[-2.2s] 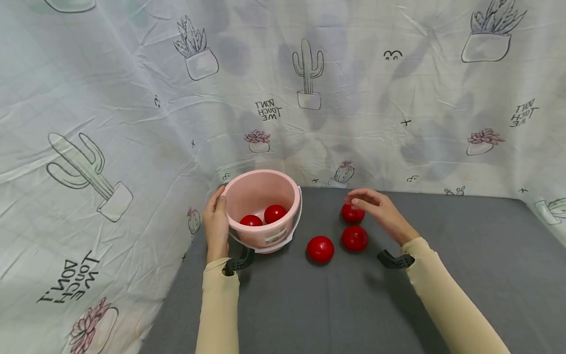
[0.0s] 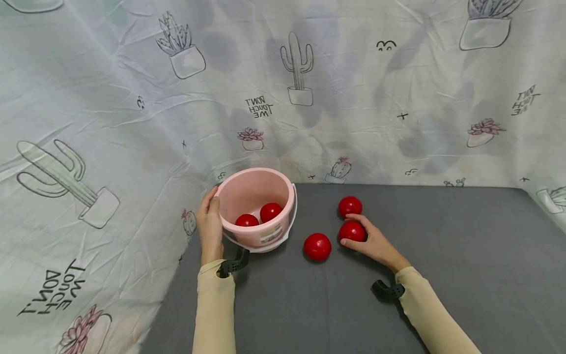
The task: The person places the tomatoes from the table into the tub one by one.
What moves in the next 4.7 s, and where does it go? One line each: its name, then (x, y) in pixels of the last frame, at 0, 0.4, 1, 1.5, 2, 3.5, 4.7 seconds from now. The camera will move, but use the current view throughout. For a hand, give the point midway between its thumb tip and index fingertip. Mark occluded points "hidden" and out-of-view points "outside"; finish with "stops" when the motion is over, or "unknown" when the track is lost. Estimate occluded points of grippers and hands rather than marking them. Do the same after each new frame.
red tomato: (352, 233) (352, 234) (369, 226) (371, 226) (369, 220) (271, 153) (242, 186)
right hand: (343, 230) (343, 231) (362, 217) (364, 218) (364, 212) (256, 146) (225, 187)

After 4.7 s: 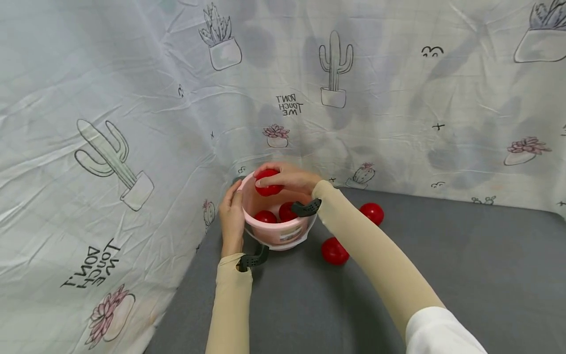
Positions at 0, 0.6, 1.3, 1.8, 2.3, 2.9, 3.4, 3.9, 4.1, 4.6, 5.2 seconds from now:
red tomato: (269, 182) (269, 195) (271, 201) (277, 209) stops
right hand: (253, 181) (254, 199) (257, 206) (251, 195) (265, 158) (347, 152) (373, 177) (365, 194) (365, 198) (364, 205) (363, 205)

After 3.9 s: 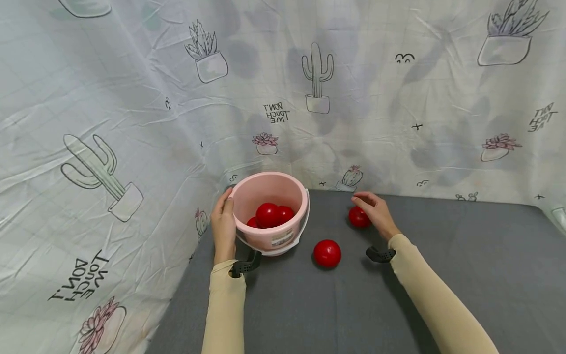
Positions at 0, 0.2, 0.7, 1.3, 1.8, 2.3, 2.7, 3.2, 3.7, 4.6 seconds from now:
red tomato: (359, 216) (359, 216) (362, 214) (364, 212) (364, 212) (369, 211) (375, 211) (374, 212) (373, 200) (333, 144)
right hand: (352, 197) (353, 200) (352, 207) (351, 208) (351, 209) (358, 204) (367, 202) (367, 203) (366, 190) (323, 132)

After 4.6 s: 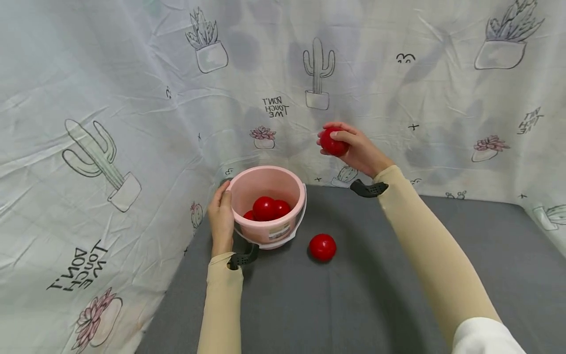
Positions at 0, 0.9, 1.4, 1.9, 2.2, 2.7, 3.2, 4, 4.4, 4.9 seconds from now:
red tomato: (334, 141) (277, 155) (268, 175) (262, 185) (263, 186) (263, 190) (284, 207) stops
right hand: (323, 129) (262, 148) (252, 170) (244, 186) (245, 186) (246, 190) (248, 181) (251, 175) (298, 186) (320, 231)

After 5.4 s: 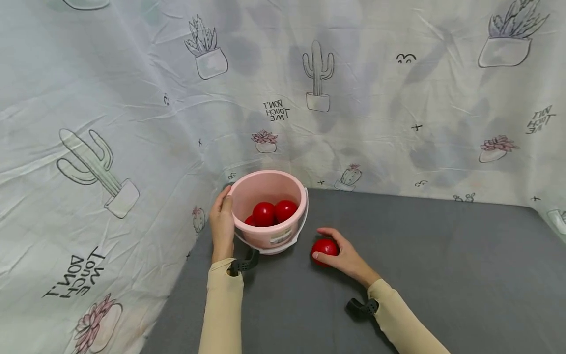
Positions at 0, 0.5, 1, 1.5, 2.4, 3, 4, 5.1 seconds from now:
red tomato: (325, 251) (324, 251) (328, 249) (338, 240) (339, 241) (339, 233) (361, 177) (359, 144)
right hand: (314, 243) (311, 250) (315, 247) (330, 235) (331, 234) (330, 225) (352, 166) (350, 134)

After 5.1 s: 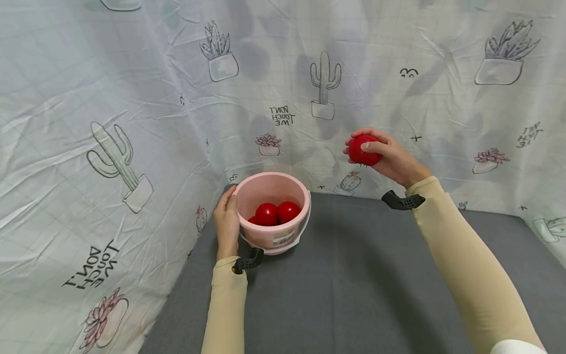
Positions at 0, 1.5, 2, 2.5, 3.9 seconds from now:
red tomato: (364, 149) (277, 156) (266, 167) (265, 175) (262, 193)
right hand: (356, 140) (263, 149) (255, 160) (251, 170) (247, 196)

